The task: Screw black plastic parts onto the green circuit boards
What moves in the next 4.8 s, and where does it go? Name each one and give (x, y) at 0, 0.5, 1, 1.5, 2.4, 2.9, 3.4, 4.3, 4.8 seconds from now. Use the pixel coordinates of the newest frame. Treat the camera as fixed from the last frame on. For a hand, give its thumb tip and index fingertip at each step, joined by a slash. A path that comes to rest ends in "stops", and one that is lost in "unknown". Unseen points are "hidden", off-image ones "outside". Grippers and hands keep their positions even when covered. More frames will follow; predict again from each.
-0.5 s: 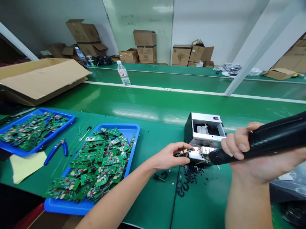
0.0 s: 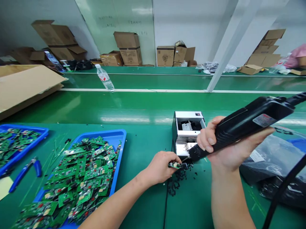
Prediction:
black electric screwdriver: (239, 126) (232, 133) (233, 139) (239, 151) (228, 140) (222, 134) (211, 132) (238, 134) (222, 144)
small green circuit board: (175, 165) (174, 154) (171, 150) (172, 150) (172, 152) (171, 152) (171, 152) (166, 145) (158, 118)
left hand: (179, 168)/(182, 168) (177, 158)/(173, 158) (176, 149)/(175, 150) (176, 150)/(176, 149) (176, 150)/(176, 150) (176, 151)/(174, 151) (177, 151)/(175, 152) (171, 144)/(170, 143) (161, 124)/(160, 116)
right hand: (287, 129)/(217, 123) (267, 143)/(205, 133) (277, 157)/(202, 140) (297, 179)/(210, 147) unknown

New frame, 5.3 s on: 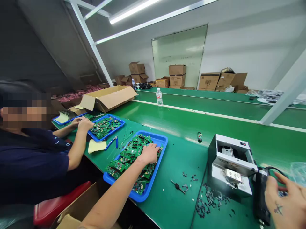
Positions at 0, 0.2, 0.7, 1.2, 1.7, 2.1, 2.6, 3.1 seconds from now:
small green circuit board: hidden hidden (152, 142) (186, 155) (186, 163) (185, 160) (187, 164) (189, 178)
small black plastic part: hidden hidden hidden hidden hidden (187, 189) (194, 177) (196, 183)
left hand: (156, 155)/(159, 151) (155, 155)/(157, 151) (151, 141)/(155, 138) (185, 160)/(187, 153) (189, 163)/(185, 162) (189, 165)/(189, 163) (189, 166)/(185, 162) (192, 179)/(190, 176)

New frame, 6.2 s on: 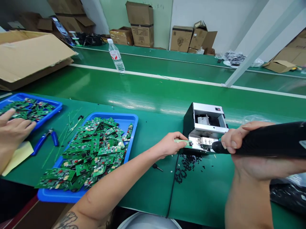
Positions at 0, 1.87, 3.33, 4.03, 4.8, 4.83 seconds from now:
black electric screwdriver: (268, 141) (237, 118) hidden (251, 135) (238, 146) (234, 147)
small green circuit board: (183, 142) (185, 141) (185, 143) (185, 143) (178, 137) (177, 137)
left hand: (187, 143)/(187, 143) (189, 144)/(189, 142) (189, 144)/(188, 143) (189, 144)/(188, 143) (180, 138)/(178, 139) (180, 138)/(177, 138)
right hand: outside/(246, 128) outside/(211, 117) unknown

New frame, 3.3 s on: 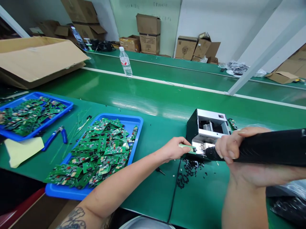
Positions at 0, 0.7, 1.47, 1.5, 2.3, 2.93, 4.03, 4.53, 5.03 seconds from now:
black electric screwdriver: hidden (253, 141) (241, 154) (237, 154) (227, 159) stops
small green circuit board: (187, 148) (188, 147) (181, 141) (180, 141) (173, 145) (177, 148) hidden (187, 154) (181, 155)
small black plastic part: (194, 149) (195, 150) (190, 145) (189, 145) hidden hidden hidden hidden hidden
left hand: (191, 149)/(191, 148) (192, 149)/(191, 148) (184, 142)/(181, 143) (183, 142)/(180, 143) (180, 142)/(178, 145) (182, 151)/(179, 150) unknown

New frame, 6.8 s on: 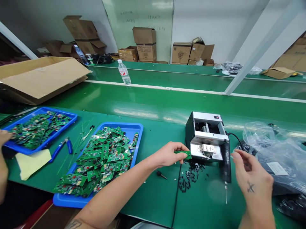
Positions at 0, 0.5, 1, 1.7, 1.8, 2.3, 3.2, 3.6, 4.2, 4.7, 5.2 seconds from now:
black electric screwdriver: (226, 160) (237, 158) (276, 164) (253, 143) (252, 143) (251, 149) (227, 128) (248, 142) (255, 145) (246, 144) (234, 139)
small black plastic part: (190, 156) (191, 152) stops
left hand: (188, 156)/(189, 155) (190, 152)/(189, 150) stops
right hand: (229, 155)/(232, 153) (234, 154)/(230, 149) outside/(269, 143) (297, 160)/(252, 123) (296, 160)/(250, 124) outside/(268, 120) (251, 142)/(222, 114) (300, 154)/(254, 117) (292, 163)/(250, 126) outside/(255, 115) (283, 156)/(236, 116)

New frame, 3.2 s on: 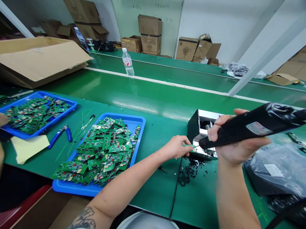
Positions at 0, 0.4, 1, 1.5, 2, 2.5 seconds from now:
black electric screwdriver: (246, 126) (268, 141) (270, 146) (269, 143) (254, 137) (250, 142)
right hand: (269, 142)/(236, 112) outside/(271, 117) (305, 165)/(262, 127) outside/(275, 115) (303, 157)/(253, 115) (284, 164)/(239, 123)

